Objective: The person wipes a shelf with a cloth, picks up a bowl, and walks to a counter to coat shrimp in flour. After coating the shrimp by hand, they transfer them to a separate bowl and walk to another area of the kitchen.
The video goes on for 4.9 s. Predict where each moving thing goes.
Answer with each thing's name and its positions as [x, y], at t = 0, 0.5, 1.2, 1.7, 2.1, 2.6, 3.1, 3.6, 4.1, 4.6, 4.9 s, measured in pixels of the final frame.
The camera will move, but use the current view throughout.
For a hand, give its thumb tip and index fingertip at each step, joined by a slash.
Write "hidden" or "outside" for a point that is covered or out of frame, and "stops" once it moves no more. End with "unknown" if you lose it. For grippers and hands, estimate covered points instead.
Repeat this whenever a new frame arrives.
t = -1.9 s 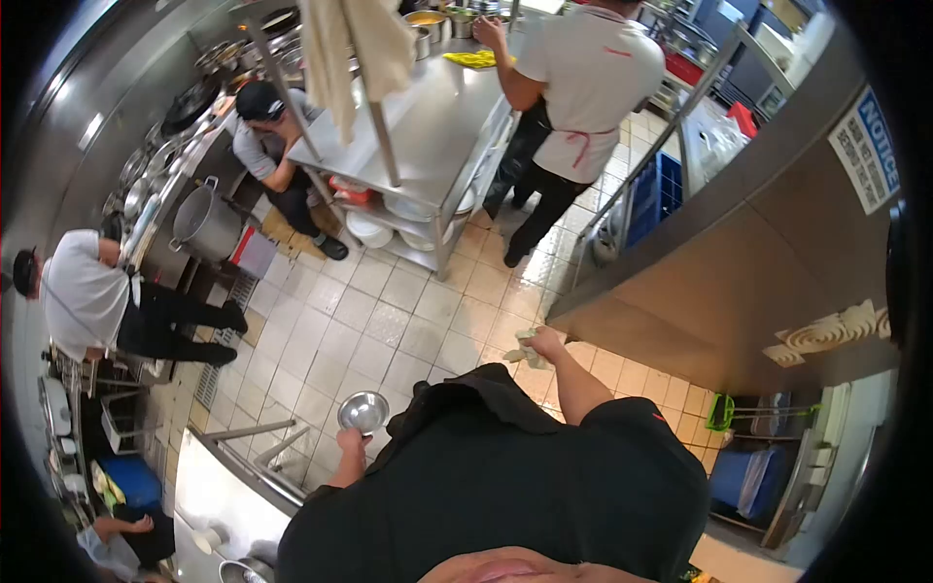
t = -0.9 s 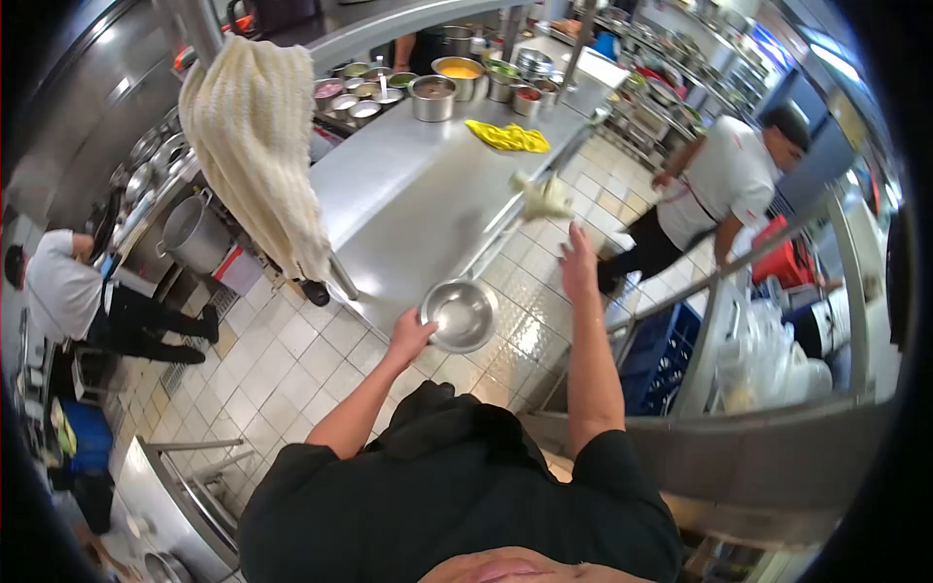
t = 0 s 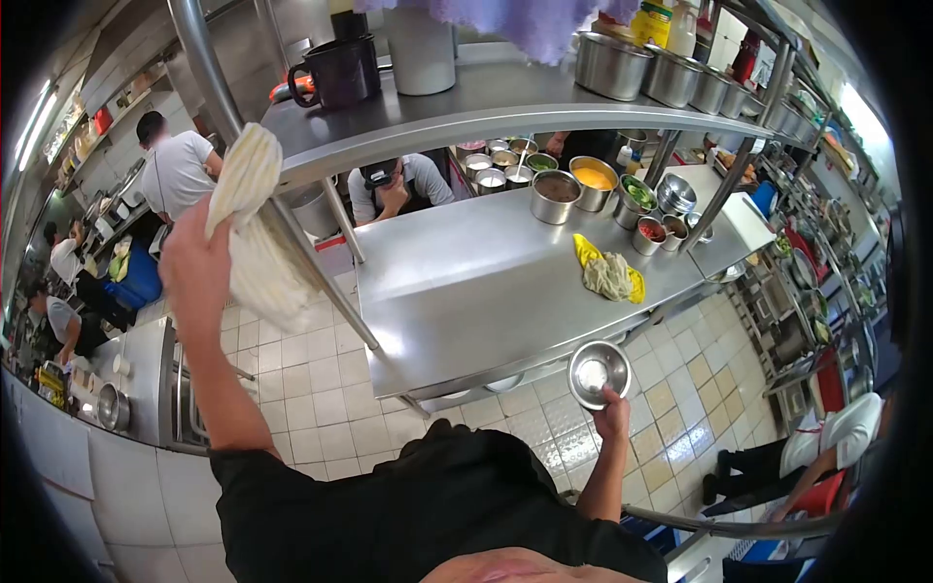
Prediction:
small steel bowl: [599, 375] [598, 383] [592, 385] [597, 398] [602, 401] [618, 372] [646, 339] [684, 352] [721, 314] [741, 285] [725, 265]
cream and yellow striped towel: [259, 226] [251, 121] [288, 176] [330, 90] [360, 111] [426, 95] [542, 58] [480, 61] hidden hidden hidden
left hand: [232, 215]/[213, 189] [152, 63]/[143, 38] [293, 169]/[292, 94] [340, 55]/[332, 57] [387, 95]/[386, 55] [482, 68]/[480, 43] [607, 41]/[600, 22] [529, 86]/[532, 62] [634, 98]/[632, 85] [735, 219]/[736, 216] [709, 231]/[709, 227]
right hand: [605, 388]/[604, 377] [604, 397]/[601, 388] [600, 397]/[596, 391] [606, 408]/[603, 402] [611, 411]/[606, 407] [629, 375]/[624, 374] [659, 341]/[654, 339] [703, 352]/[695, 353] [740, 310]/[734, 311] [757, 278]/[751, 281] [746, 256]/[741, 261]

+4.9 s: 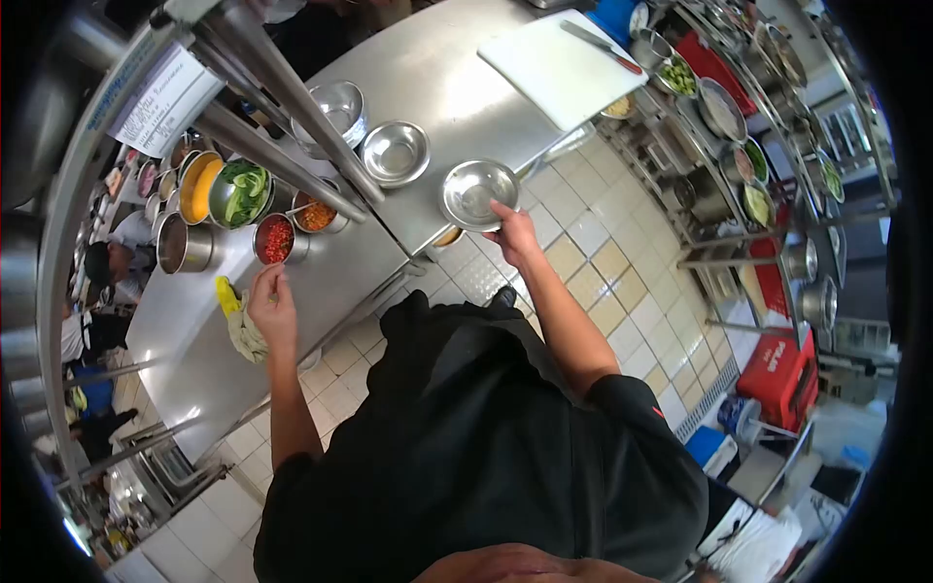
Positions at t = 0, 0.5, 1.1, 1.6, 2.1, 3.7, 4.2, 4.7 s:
small steel bowl: [480, 195] [388, 156] stops
left hand: [285, 276]/[283, 266] [450, 316]/[447, 308] [600, 65]/[607, 50] outside outside unknown
right hand: [493, 200]/[492, 202] [537, 262]/[537, 260] [610, 323]/[608, 324] [604, 334]/[603, 328] [623, 279]/[619, 271] unknown

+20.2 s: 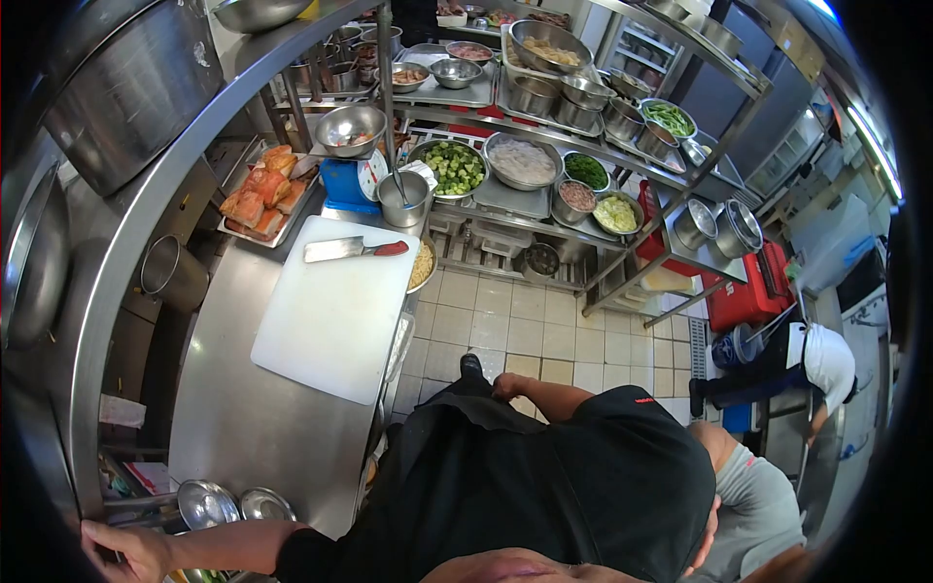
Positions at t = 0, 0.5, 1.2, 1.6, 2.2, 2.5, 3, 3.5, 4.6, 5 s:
right hand: [495, 396]/[504, 399] [492, 396]/[499, 396] [490, 392]/[498, 394] [490, 391]/[497, 393] [489, 390]/[498, 392] [488, 389]/[500, 389] [489, 382]/[502, 383] [493, 354]/[504, 354] [480, 82]/[489, 74] [484, 45]/[486, 48]

